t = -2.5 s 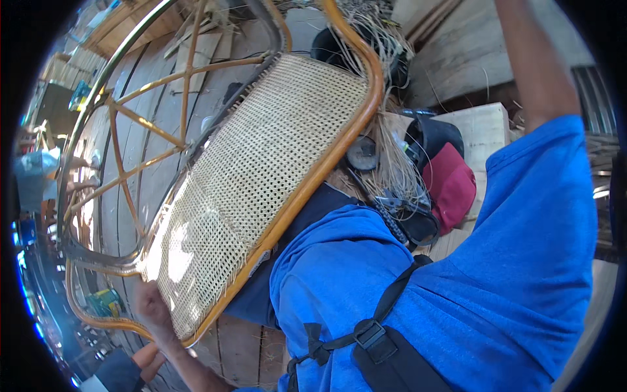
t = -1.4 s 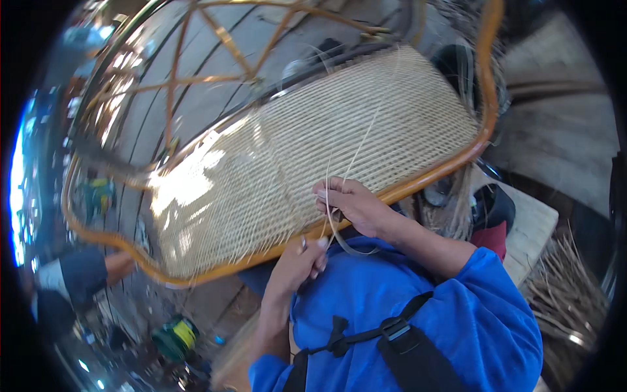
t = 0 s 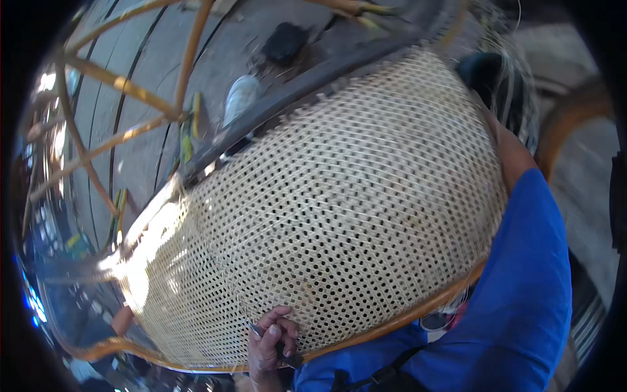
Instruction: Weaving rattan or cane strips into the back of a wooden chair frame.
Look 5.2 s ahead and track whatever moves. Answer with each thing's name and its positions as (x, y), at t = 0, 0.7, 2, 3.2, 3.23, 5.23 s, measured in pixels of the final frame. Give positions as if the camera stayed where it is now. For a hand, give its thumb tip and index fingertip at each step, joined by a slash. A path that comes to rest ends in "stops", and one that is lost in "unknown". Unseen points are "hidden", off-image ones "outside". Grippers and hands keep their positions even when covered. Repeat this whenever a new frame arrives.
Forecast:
small knife with dark wrapped handle: (274, 345) (296, 325) hidden outside outside hidden
long thin cane strip: hidden hidden (233, 384) (257, 370) (257, 369) hidden
left hand: (274, 326)/(285, 309) (308, 327)/(319, 311) (237, 381)/(236, 381) (264, 390)/(267, 390) (264, 390)/(267, 389) (279, 380)/(275, 369)
right hand: (448, 96)/(445, 95) (483, 62)/(480, 53) outside (241, 343)/(244, 338) (242, 344)/(244, 338) (268, 330)/(252, 310)

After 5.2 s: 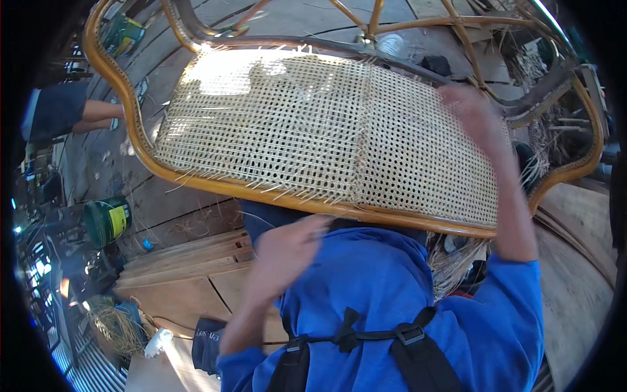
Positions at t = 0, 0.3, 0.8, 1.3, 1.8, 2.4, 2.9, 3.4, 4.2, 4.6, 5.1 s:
small knife with dark wrapped handle: hidden (285, 204) (298, 196) (311, 188) (290, 154) (349, 97) (355, 91) (322, 77) (330, 90) (332, 106) (347, 99)
long thin cane strip: hidden (351, 181) (343, 181) (334, 182) (349, 132) (377, 102) (369, 96) (372, 104) (383, 97) (360, 96) (364, 103)
left hand: (311, 232)/(313, 220) (302, 203)/(298, 197) (298, 194)/(294, 194) (316, 187)/(314, 181) (313, 149)/(308, 160) (346, 97)/(335, 100) (345, 91)/(337, 93) (352, 92)/(344, 92) (338, 96)/(315, 96) (332, 111)/(317, 114) (346, 98)/(328, 99)
right hand: (462, 114)/(450, 107) (384, 177)/(381, 166) (392, 170)/(392, 164) (348, 186)/(341, 179) (380, 128)/(377, 126) (381, 105)/(382, 109) (377, 103)/(378, 108) (376, 105)/(376, 107) (380, 94)/(383, 97) (369, 90)/(370, 89) (368, 104)/(371, 108)

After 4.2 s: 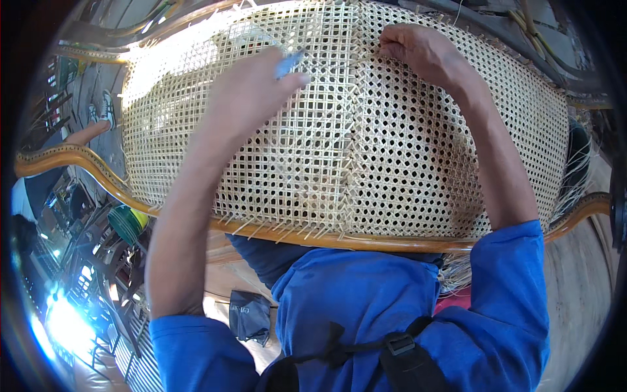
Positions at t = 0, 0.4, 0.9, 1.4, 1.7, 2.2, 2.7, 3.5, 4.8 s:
small knife with dark wrapped handle: (286, 66) (296, 89) (318, 73) (339, 68) (331, 73) (243, 93) (305, 71) (280, 97) (258, 112)
long thin cane strip: (382, 51) (341, 60) (350, 69) (371, 68) (367, 68) (348, 69) (349, 73) (322, 81) (298, 92)
left hand: (298, 75)/(267, 80) (296, 99)/(276, 108) (313, 75)/(288, 79) (325, 75)/(311, 70) (319, 83)/(313, 80) (328, 75)/(306, 78) (309, 82)/(277, 90) (288, 105)/(266, 119) (252, 111)/(230, 125)
right hand: (377, 48)/(384, 50) (356, 46)/(359, 41) (356, 73)/(363, 74) (380, 71)/(391, 74) (371, 68)/(376, 67) (353, 64)/(365, 68) (353, 71)/(360, 62) (320, 90)/(321, 81) (336, 78)/(330, 67)

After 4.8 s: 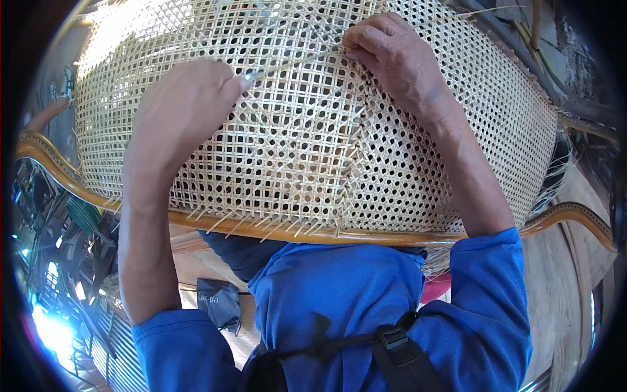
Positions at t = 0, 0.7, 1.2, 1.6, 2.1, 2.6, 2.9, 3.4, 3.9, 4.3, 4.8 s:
small knife with dark wrapped handle: (249, 77) (268, 60) (233, 144) (171, 223) (150, 230) (161, 301) (170, 260) (163, 239) (165, 252) (171, 267) (409, 293)
long thin cane strip: (304, 60) (352, 59) (316, 83) (302, 89) (242, 105) (280, 214) (267, 122) (208, 139) (187, 151) (167, 164) (223, 175)
round shallow tin of wax: hidden hidden hidden hidden hidden hidden hidden (458, 234) (458, 234) (455, 234) (451, 320)
left hand: (242, 76)/(209, 92) (275, 85)/(265, 101) (231, 156)/(226, 150) (178, 233)/(173, 228) (163, 222)/(166, 226) (174, 311)/(180, 304) (167, 227)/(167, 235) (141, 209)/(147, 206) (142, 209)/(149, 203) (131, 238)/(134, 227) (413, 310)/(406, 275)
right hand: (350, 51)/(346, 38) (400, 31)/(412, 31) (402, 41)/(414, 40) (393, 39)/(416, 41) (402, 33)/(430, 34) (401, 29)/(422, 32) (386, 32)/(409, 34) (518, 235)/(520, 225) (460, 219)/(469, 212) (464, 221)/(468, 212) (474, 283)/(473, 271)

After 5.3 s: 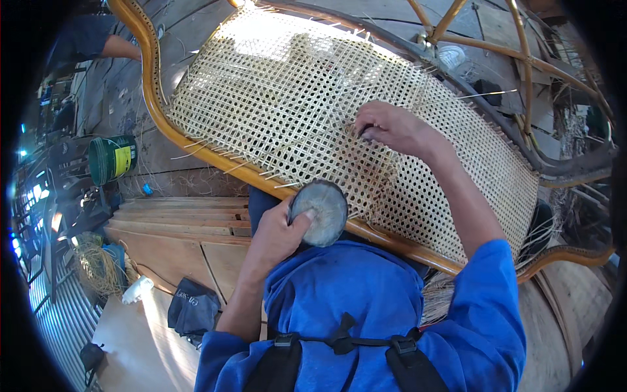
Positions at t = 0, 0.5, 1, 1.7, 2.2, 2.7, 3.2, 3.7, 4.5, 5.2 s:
small knife with dark wrapped handle: (291, 211) (303, 198) (338, 148) (367, 92) (358, 129) (303, 162) (317, 162) (328, 180) (288, 163) (227, 186)
long thin cane strip: (353, 132) (344, 133) (386, 91) (397, 118) (390, 91) (286, 115) (295, 113) (354, 178) (297, 124) (238, 154)
round shallow tin of wax: (318, 213) (333, 197) (367, 114) (395, 89) (430, 73) (436, 122) (414, 247) (430, 218) (437, 219) (442, 214)
small dark applicator pad: (365, 131) (356, 129) (395, 81) (405, 88) hidden hidden hidden hidden hidden hidden
left hand: (311, 212)/(313, 199) (323, 203)/(320, 193) (353, 122)/(355, 120) (382, 101)/(376, 87) (381, 97)/(376, 96) (303, 110)/(307, 109) (331, 119)/(332, 117) (349, 183)/(366, 175) (274, 107)/(292, 123) (184, 158)/(201, 174)
right hand: (370, 130)/(368, 127) (350, 137)/(348, 133) (387, 76)/(380, 80) (389, 99)/(386, 88) (419, 84)/(419, 82) (432, 132)/(432, 125) (422, 249)/(429, 232) (439, 221)/(439, 218) (443, 221)/(439, 218) (448, 219)/(445, 219)

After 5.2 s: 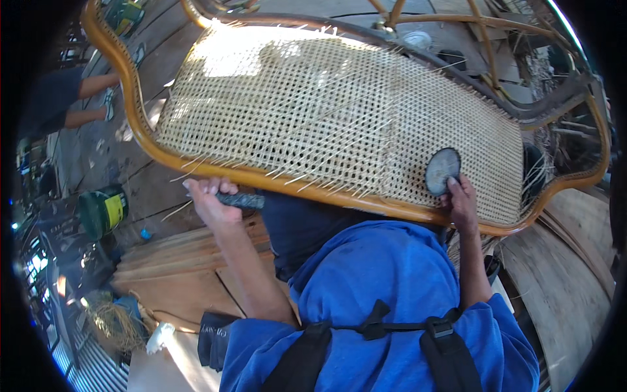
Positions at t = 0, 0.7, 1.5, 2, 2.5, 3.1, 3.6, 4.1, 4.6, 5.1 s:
small knife with dark wrapped handle: (231, 199) (169, 240) (236, 200) (215, 212) (197, 199) (213, 220) (212, 208) (211, 194) (213, 201) (198, 218)
long thin cane strip: (235, 167) (226, 156) (297, 166) (263, 149) (270, 148) (285, 151) (283, 147) (280, 142) (279, 148) (274, 149)
round shallow tin of wax: (443, 171) (437, 230) stops
scissors with black loop handles: hidden hidden hidden hidden (468, 294) (503, 289) (528, 270) (390, 223) (293, 219) (288, 214)
left hand: (182, 180)/(203, 192) (149, 200)/(144, 194) (245, 199)/(238, 196) (219, 186)/(223, 184) (210, 183)/(210, 180) (224, 190)/(226, 190) (234, 196)/(233, 194) (221, 186)/(221, 185) (223, 194)/(222, 191) (204, 200)/(209, 200)
right hand: (448, 178)/(445, 180) (437, 229)/(434, 237) (437, 278)/(441, 273) (467, 288)/(468, 284) (464, 286)/(459, 287) (518, 282)/(519, 273) (555, 289)/(548, 274) (367, 215)/(368, 217) (243, 208)/(281, 222) (255, 212)/(274, 217)

